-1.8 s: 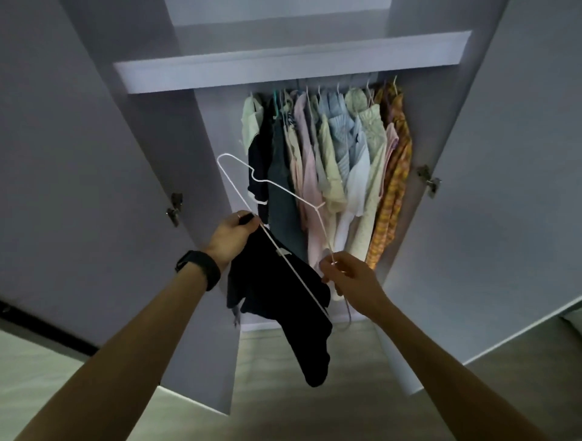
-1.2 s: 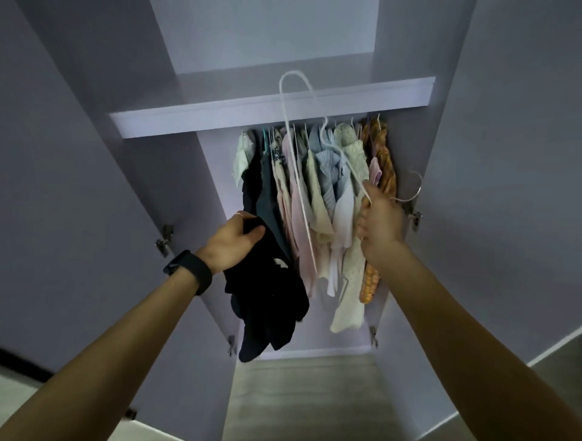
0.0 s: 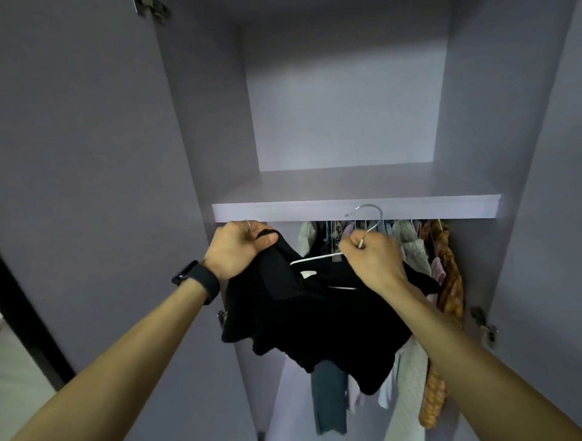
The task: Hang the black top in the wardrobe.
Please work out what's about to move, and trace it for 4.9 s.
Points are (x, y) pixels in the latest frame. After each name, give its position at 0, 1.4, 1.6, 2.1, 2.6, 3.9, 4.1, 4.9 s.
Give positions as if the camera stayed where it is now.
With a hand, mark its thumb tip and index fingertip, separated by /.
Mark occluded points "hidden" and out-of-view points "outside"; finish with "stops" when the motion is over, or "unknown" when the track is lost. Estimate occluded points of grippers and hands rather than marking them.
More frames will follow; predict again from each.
black top: (323, 318) (301, 331) (298, 333) (296, 361) (309, 365) (284, 272) (283, 278) (280, 271)
white wire hanger: (338, 259) (299, 274) (300, 278) (301, 290) (288, 297) (281, 226) (276, 228) (274, 230)
left hand: (274, 235)/(273, 236) (305, 253)/(300, 263) (307, 259)/(298, 269) (303, 268)/(291, 274) (279, 275)/(283, 270) (213, 267)/(217, 243) (213, 266)/(217, 244) (228, 299)/(228, 280)
right hand: (344, 238)/(365, 256) (366, 262)/(361, 253) (367, 276)/(378, 297) (354, 300)/(354, 301) (332, 318)/(348, 327) (270, 254)/(275, 254) (265, 253)/(272, 253) (253, 292)/(254, 284)

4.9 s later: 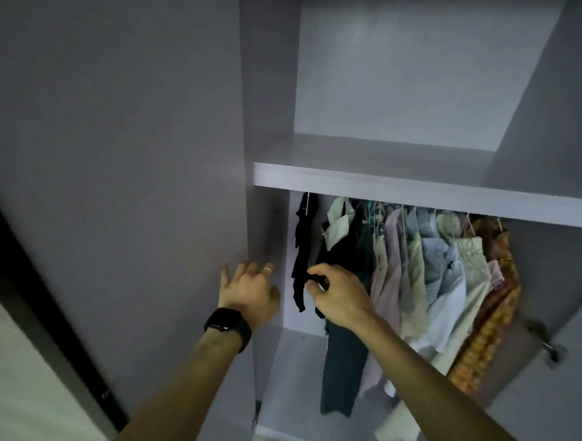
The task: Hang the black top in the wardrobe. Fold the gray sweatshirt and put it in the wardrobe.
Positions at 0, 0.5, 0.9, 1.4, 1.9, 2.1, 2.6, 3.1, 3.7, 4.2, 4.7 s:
left hand: (275, 285)/(273, 260) (493, 423)/(500, 398) outside unknown
right hand: (309, 281)/(307, 270) outside outside unknown

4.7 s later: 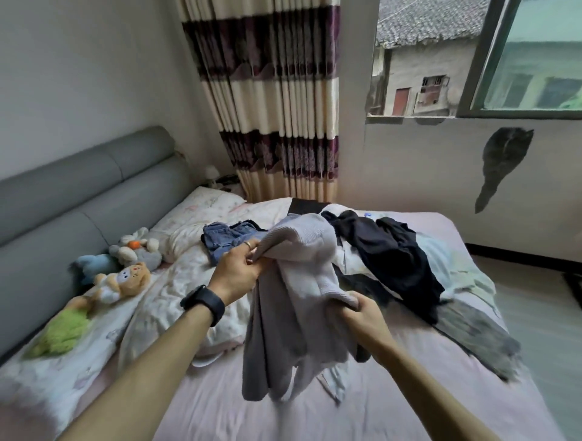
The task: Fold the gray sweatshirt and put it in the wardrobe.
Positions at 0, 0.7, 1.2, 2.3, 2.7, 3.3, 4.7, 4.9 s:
gray lettered sweatshirt: (296, 305) (369, 373) (336, 351) (305, 320) (335, 389) outside (356, 387) (357, 391)
left hand: (267, 260)/(273, 250) (372, 350)/(351, 315) (352, 233)/(343, 256) (226, 243)/(234, 235) (259, 318)/(259, 315) (314, 370)/(307, 366) outside outside
right hand: (335, 306)/(329, 303) (370, 277)/(367, 278) (361, 373)/(406, 298) (353, 249)/(369, 270) (396, 333)/(431, 362) (419, 377)/(451, 401) outside outside

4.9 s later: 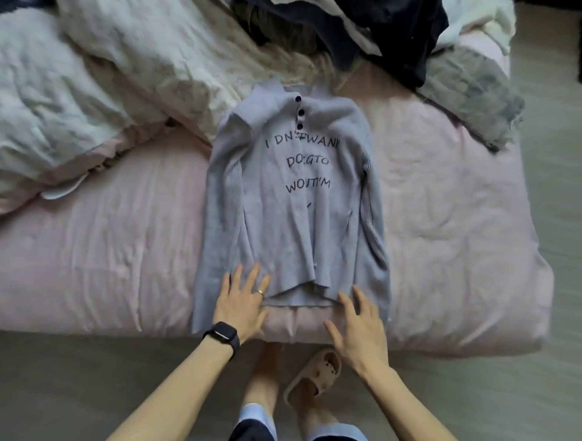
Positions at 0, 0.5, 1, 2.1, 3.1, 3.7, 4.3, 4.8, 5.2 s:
gray lettered sweatshirt: (298, 195) (297, 203) (297, 216) (298, 224) (332, 213) (341, 203) (360, 181) (369, 195) (395, 194)
left hand: (271, 303)/(268, 269) (211, 302)/(226, 300) (232, 323)/(241, 294) (285, 295)/(289, 265) (366, 227)/(373, 202) (415, 196)/(415, 182) (456, 185)/(456, 172) (473, 221)/(483, 197) (496, 186)/(477, 188)
right hand: (328, 323)/(341, 295) (375, 315)/(369, 298) (356, 345)/(363, 308) (316, 305)/(320, 280) (524, 217)/(524, 205) (499, 245)/(510, 243) (574, 227)/(561, 235) (572, 226)/(568, 233) (559, 202)/(564, 203)

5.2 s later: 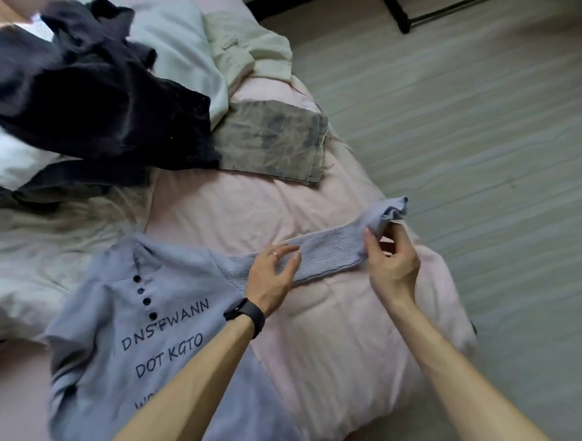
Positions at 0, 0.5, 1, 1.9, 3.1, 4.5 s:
gray lettered sweatshirt: (173, 355) (137, 388) (141, 389) (156, 368) (167, 357) (162, 366)
left hand: (300, 252)/(301, 247) (106, 368)/(106, 364) (114, 424)/(115, 412) (197, 283)/(190, 290) (211, 238)/(206, 251) (157, 367)/(158, 340)
right hand: (367, 231)/(373, 229) (172, 389)/(174, 358) (186, 326)/(196, 334) (226, 322)/(225, 327) (238, 298)/(242, 301) (215, 305)/(225, 271)

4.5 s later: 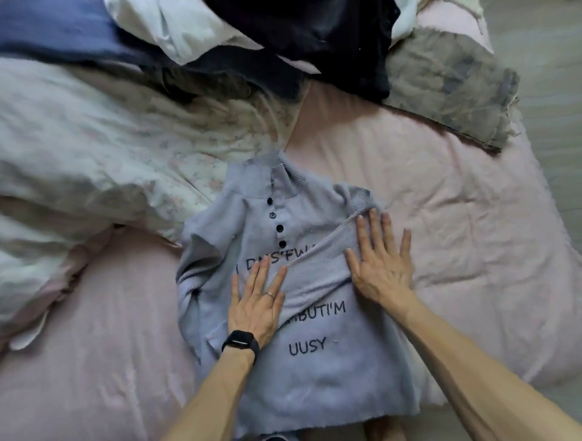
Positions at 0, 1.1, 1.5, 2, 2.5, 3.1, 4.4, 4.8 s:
gray lettered sweatshirt: (296, 296) (271, 315) (215, 335) (199, 310) (173, 340) (260, 339) (279, 312) (269, 310)
left hand: (279, 294)/(278, 269) (200, 376)/(199, 371) (81, 407)/(86, 404) (71, 423)/(70, 427) (64, 413)/(63, 414) (225, 379)/(215, 345) (217, 294)/(200, 278) (199, 305)/(198, 300)
right hand: (351, 250)/(367, 218) (186, 306)/(176, 295) (129, 304)/(125, 300) (135, 351)/(121, 322) (87, 375)/(96, 348) (290, 368)/(277, 375) (205, 263)/(229, 242) (240, 267)/(244, 261)

